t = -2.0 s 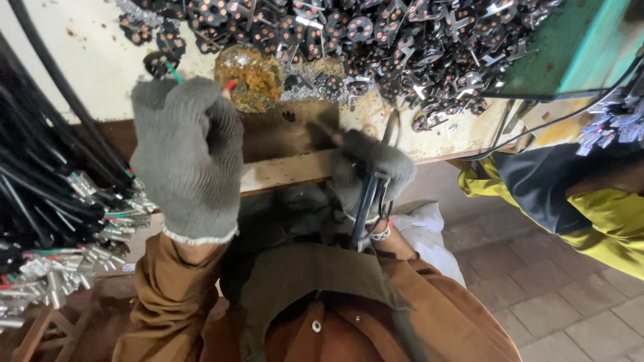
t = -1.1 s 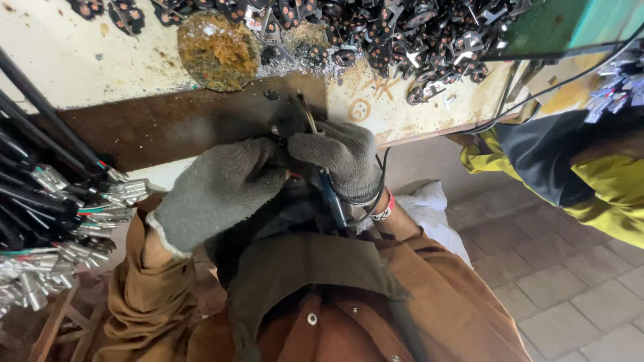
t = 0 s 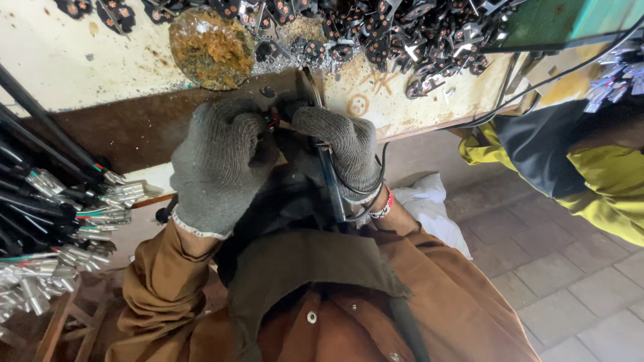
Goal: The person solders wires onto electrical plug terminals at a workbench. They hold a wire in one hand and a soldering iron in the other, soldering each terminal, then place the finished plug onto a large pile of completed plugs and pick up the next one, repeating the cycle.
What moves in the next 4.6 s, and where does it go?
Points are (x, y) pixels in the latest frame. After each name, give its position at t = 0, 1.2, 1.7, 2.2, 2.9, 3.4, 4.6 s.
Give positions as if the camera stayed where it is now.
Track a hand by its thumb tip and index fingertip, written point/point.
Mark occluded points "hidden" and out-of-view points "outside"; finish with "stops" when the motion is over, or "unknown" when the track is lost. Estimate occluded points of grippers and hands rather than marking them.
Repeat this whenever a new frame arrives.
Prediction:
blue-handled soldering iron: (324, 151) (340, 174) (341, 169) (327, 176) (332, 172) (329, 174) (335, 164)
black cable with red and green wires: (252, 141) (250, 146) (250, 146) (247, 143) (247, 141) (248, 142) (230, 138)
round black plug terminal: (274, 117) (270, 122) (273, 124) (271, 123) (273, 123) (271, 122) (250, 119)
left hand: (266, 138)/(260, 124) (268, 142)/(268, 129) (267, 137)/(265, 124) (266, 138)/(267, 127) (266, 134)/(265, 124) (266, 138)/(263, 127) (248, 134)/(244, 126)
right hand: (291, 155)/(301, 121) (315, 173)/(318, 150) (313, 165)/(316, 147) (307, 177)/(308, 164) (308, 174)/(310, 157) (306, 166)/(308, 160) (317, 140)/(314, 130)

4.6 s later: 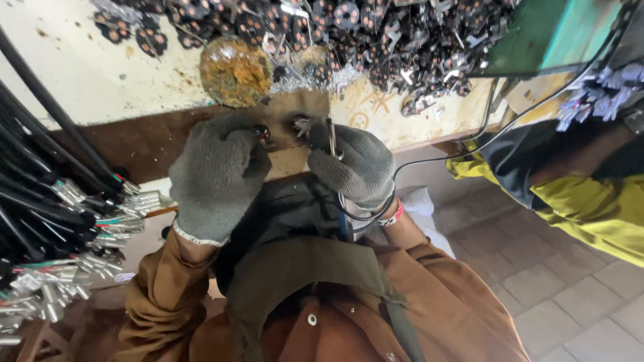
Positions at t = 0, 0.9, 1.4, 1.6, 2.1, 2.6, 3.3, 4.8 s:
blue-handled soldering iron: (338, 176) (324, 169) (388, 195) (340, 165) (340, 162) (358, 170) (345, 157) (381, 190)
black cable with red and green wires: (241, 151) (240, 154) (264, 162) (263, 161) (266, 159) (266, 159) (263, 161) hidden
round black plug terminal: (261, 134) (259, 135) (290, 142) (288, 144) (289, 143) (290, 142) (288, 144) hidden
round black plug terminal: (301, 126) (296, 108) stops
left hand: (258, 148)/(255, 140) (258, 147)/(251, 142) (286, 154)/(280, 146) (296, 164)/(279, 151) (290, 159)/(279, 146) (286, 155)/(281, 151) (293, 168)/(276, 152) (182, 179)/(226, 172)
right hand: (321, 154)/(319, 145) (299, 143)/(308, 120) (339, 166)/(350, 152) (314, 154)/(329, 144) (312, 144)/(322, 135) (340, 167)/(337, 162) (307, 140)/(313, 114) (356, 136)/(359, 131)

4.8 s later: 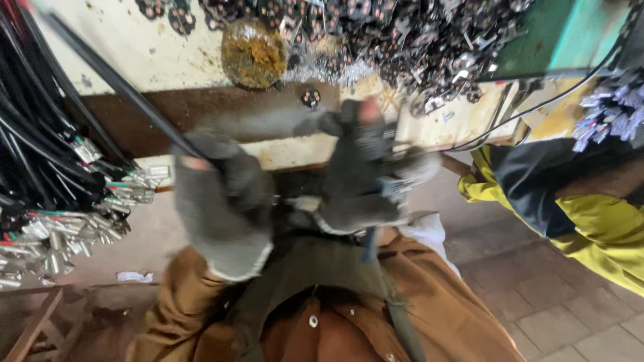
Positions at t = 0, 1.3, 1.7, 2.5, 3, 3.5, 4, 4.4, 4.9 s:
blue-handled soldering iron: (385, 186) (412, 181) (342, 168) (350, 172) (344, 166) (351, 174) (351, 166) (362, 168) (362, 170)
black cable with red and green wires: (176, 139) (249, 169) (279, 164) (262, 167) (283, 170) (291, 178) (287, 168) (292, 175) (288, 174)
left hand: (192, 140)/(234, 142) (269, 170)/(269, 164) (276, 173)/(274, 162) (264, 168)/(266, 165) (284, 177)/(281, 174) (292, 181)/(287, 176) (283, 169)/(283, 168) (288, 185)/(285, 177) (287, 172)/(283, 171)
right hand: (364, 131)/(367, 125) (373, 130)/(381, 131) (294, 167)/(305, 147) (296, 185)/(317, 152) (296, 167)/(306, 148) (310, 172)/(312, 159) (292, 174)/(305, 146) (303, 176)/(315, 157) (301, 172)/(318, 154)

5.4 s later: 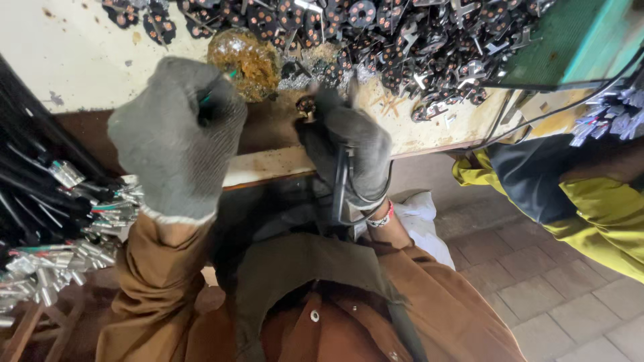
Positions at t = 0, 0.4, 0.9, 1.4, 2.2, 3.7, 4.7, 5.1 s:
blue-handled soldering iron: (344, 161) (342, 161) (320, 166) (338, 184) (332, 188) (334, 181) (348, 158) (316, 196)
black cable with red and green wires: (206, 99) (238, 148) (255, 149) (255, 152) (256, 152) (253, 149) (260, 159) (262, 156)
round black plug terminal: (307, 107) (304, 107) (275, 127) (277, 130) (277, 129) (276, 126) (280, 137) (281, 135)
left hand: (220, 90)/(212, 96) (252, 139)/(243, 133) (262, 145)/(260, 135) (269, 143)/(266, 140) (280, 150)/(274, 137) (278, 151)/(272, 142) (282, 150)/(270, 147) (281, 146)/(269, 142)
right hand: (305, 132)/(326, 122) (310, 143)/(331, 127) (291, 157)/(313, 142) (314, 184)/(322, 160) (310, 183)/(308, 164) (306, 171)/(311, 160) (302, 137)/(313, 138) (296, 175)/(302, 160)

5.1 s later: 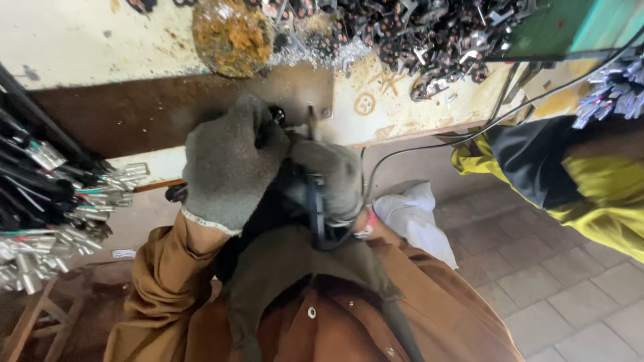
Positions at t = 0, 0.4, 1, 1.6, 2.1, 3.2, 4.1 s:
blue-handled soldering iron: (314, 181) (346, 166) (341, 161) (356, 146) (365, 144) (326, 145) (351, 163)
black cable with red and green wires: (257, 139) (266, 139) (267, 145) (274, 151) (172, 92) (264, 145) (254, 134)
round black plug terminal: (276, 116) (275, 107) (276, 109) (277, 108) (123, 24) hidden hidden
left hand: (276, 128)/(263, 124) (279, 129)/(262, 122) (274, 151)/(270, 146) (276, 156)/(276, 151) (193, 89)/(188, 89) (274, 140)/(271, 132) (271, 123)/(268, 111)
right hand: (292, 159)/(299, 144) (293, 153)/(305, 141) (286, 151)/(294, 143) (294, 150)/(299, 139) (315, 126)/(318, 109) (293, 138)/(309, 111) (313, 155)/(320, 128)

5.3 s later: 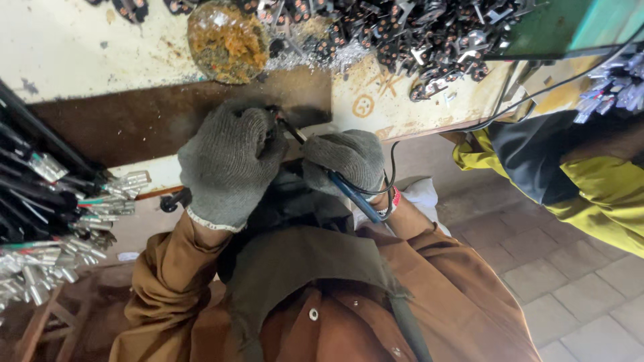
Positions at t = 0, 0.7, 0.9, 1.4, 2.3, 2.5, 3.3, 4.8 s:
blue-handled soldering iron: (332, 174) (326, 174) (325, 173) (386, 153) (394, 153) (395, 122) (389, 123) (383, 137)
black cable with red and green wires: (252, 139) (253, 140) (252, 138) (217, 140) (220, 142) (221, 143) (223, 141) hidden
round black plug terminal: (273, 114) (274, 117) (274, 115) (244, 117) (243, 117) (245, 118) (246, 116) hidden
left hand: (277, 134)/(267, 126) (276, 136)/(268, 124) (278, 137)/(267, 125) (238, 128)/(234, 124) (239, 126)/(236, 129) (239, 127)/(236, 127) (243, 124)/(237, 123) (272, 170)/(243, 133)
right hand: (309, 174)/(311, 149) (308, 158)/(310, 156) (304, 165)/(303, 152) (328, 143)/(329, 105) (363, 102)/(376, 88) (360, 84)/(380, 88) (330, 83)/(331, 68) (351, 119)/(352, 91)

